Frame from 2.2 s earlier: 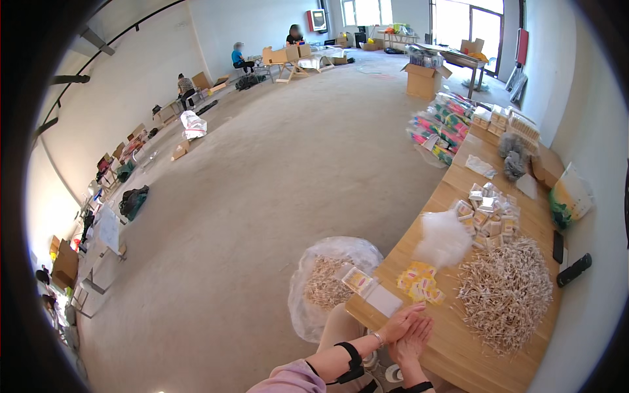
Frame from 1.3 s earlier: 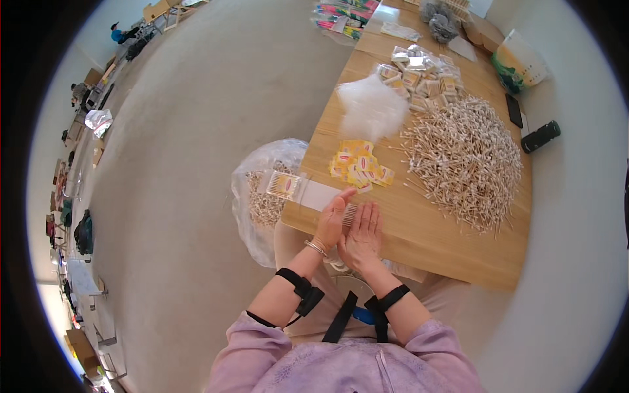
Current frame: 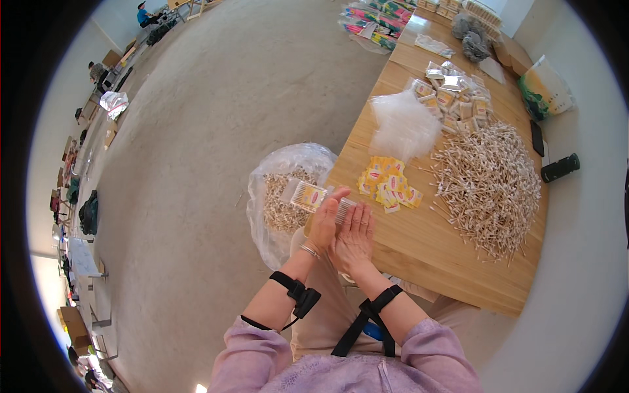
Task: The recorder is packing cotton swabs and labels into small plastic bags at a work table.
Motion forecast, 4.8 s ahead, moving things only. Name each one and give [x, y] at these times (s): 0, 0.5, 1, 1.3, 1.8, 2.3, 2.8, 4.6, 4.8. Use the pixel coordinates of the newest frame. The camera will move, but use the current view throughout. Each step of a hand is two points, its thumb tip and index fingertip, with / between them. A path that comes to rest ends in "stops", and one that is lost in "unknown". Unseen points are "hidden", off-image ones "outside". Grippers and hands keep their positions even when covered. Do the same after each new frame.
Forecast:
small clear plastic bag with yellow label: [307, 196] [307, 196] [313, 195] stops
bunch of cotton swabs: [344, 211] [345, 211] [340, 207] [339, 209] [332, 204] [335, 206] [321, 199] stops
left hand: [334, 200]/[346, 191] [334, 200]/[346, 192] [307, 186]/[301, 167] [307, 187]/[316, 185] [305, 185]/[315, 183] [308, 182]/[319, 177] stops
right hand: [332, 235]/[354, 207] [333, 234]/[355, 206] [331, 232]/[354, 204] [325, 232]/[350, 203] [314, 225]/[338, 198] [346, 200]/[355, 182] [331, 197]/[336, 179] [328, 214]/[331, 214] [325, 213]/[329, 213]

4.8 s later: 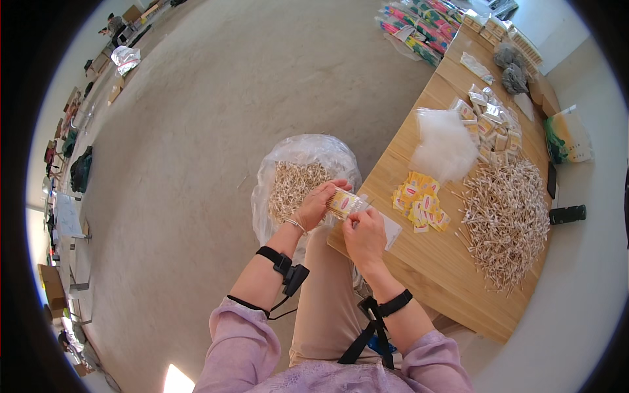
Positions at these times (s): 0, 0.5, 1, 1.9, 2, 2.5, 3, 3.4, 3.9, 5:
left hand: [334, 184]/[347, 182] [335, 183]/[348, 182] [334, 184]/[347, 182] [336, 182]/[348, 180] [336, 182]/[347, 180] [335, 183]/[341, 179] [332, 189]/[340, 181] [332, 189]/[340, 182] [333, 189]/[342, 181] [324, 205]/[328, 216]
right hand: [349, 220]/[352, 220] [350, 219]/[355, 217] [355, 240]/[359, 237] [353, 223]/[358, 221] [354, 233]/[357, 231] [332, 263]/[334, 257] [351, 244]/[358, 222] [358, 226]/[360, 218] [362, 218]/[368, 211] [360, 190]/[357, 179]

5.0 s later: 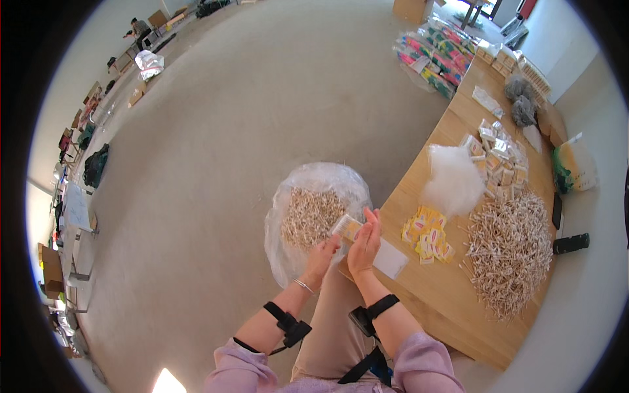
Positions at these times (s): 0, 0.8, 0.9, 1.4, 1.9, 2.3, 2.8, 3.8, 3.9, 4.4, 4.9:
small clear plastic bag with yellow label: [349, 228] [343, 226] [342, 226] [343, 229] [348, 230] [344, 228] [349, 229] [327, 232] [329, 235] [403, 278] [405, 305]
bunch of cotton swabs: [349, 228] [343, 226] [342, 226] [343, 229] [343, 228] [344, 228] [349, 229] [327, 232] [329, 235] hidden hidden
left hand: [335, 236]/[338, 246] [355, 228]/[355, 225] [357, 230]/[356, 227] [348, 238]/[347, 242] [352, 216]/[353, 223] [344, 220]/[349, 228] [347, 220]/[353, 226] [320, 216]/[319, 222] [322, 220]/[323, 224] [395, 271]/[396, 271] [417, 337]/[425, 321]
right hand: [369, 225]/[367, 214] [355, 223]/[354, 216] [353, 223]/[354, 216] [353, 222]/[354, 216] [353, 225]/[356, 216] [354, 226]/[357, 216] [358, 226]/[361, 216] [351, 206]/[337, 203] [354, 209]/[336, 208] [432, 258]/[415, 262] [406, 330]/[407, 317]

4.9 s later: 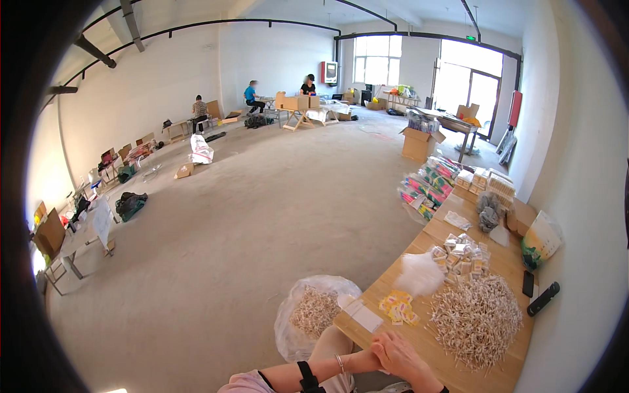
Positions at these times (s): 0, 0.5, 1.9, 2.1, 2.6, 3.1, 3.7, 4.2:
small clear plastic bag with yellow label: [378, 337] [380, 354] [383, 356] [387, 354] [394, 357] [391, 368] stops
left hand: [390, 371]/[397, 360] [386, 365]/[393, 362] [386, 370]/[392, 365] [389, 367]/[395, 361] [393, 356]/[394, 352] [389, 367]/[391, 364] [389, 365]/[390, 363] [383, 370]/[393, 364]
right hand: [376, 345]/[378, 341] [385, 358]/[386, 349] [391, 359]/[396, 355] [394, 357]/[398, 352] [397, 359]/[399, 358] [392, 370]/[394, 371] [392, 370]/[396, 368] [400, 375]/[398, 366]

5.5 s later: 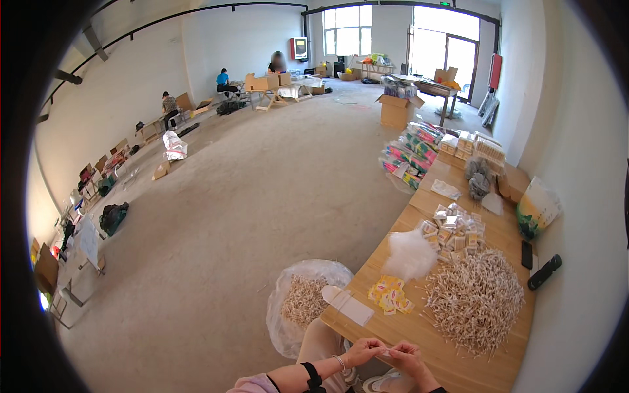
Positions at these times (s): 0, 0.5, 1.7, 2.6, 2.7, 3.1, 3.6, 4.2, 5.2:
small clear plastic bag with yellow label: [385, 352] [391, 353] [391, 352] [401, 359] [399, 361] [392, 362] [393, 363] [396, 347] [395, 352]
bunch of cotton swabs: hidden hidden hidden [399, 362] [397, 365] [392, 362] [393, 363] [396, 347] hidden
left hand: [383, 350]/[384, 351] [384, 351]/[385, 349] [383, 348]/[381, 346] [388, 349]/[399, 333] [387, 357]/[405, 345] [399, 371]/[410, 358] [398, 376]/[411, 360] [389, 349]/[391, 339] [394, 349]/[393, 349]
right hand: [391, 352]/[392, 352] [392, 355]/[394, 352] [397, 352]/[403, 351] [413, 340]/[411, 345] [411, 341]/[409, 346] [397, 349]/[397, 351] [394, 349]/[391, 353] [403, 350]/[404, 344] [397, 352]/[397, 351]

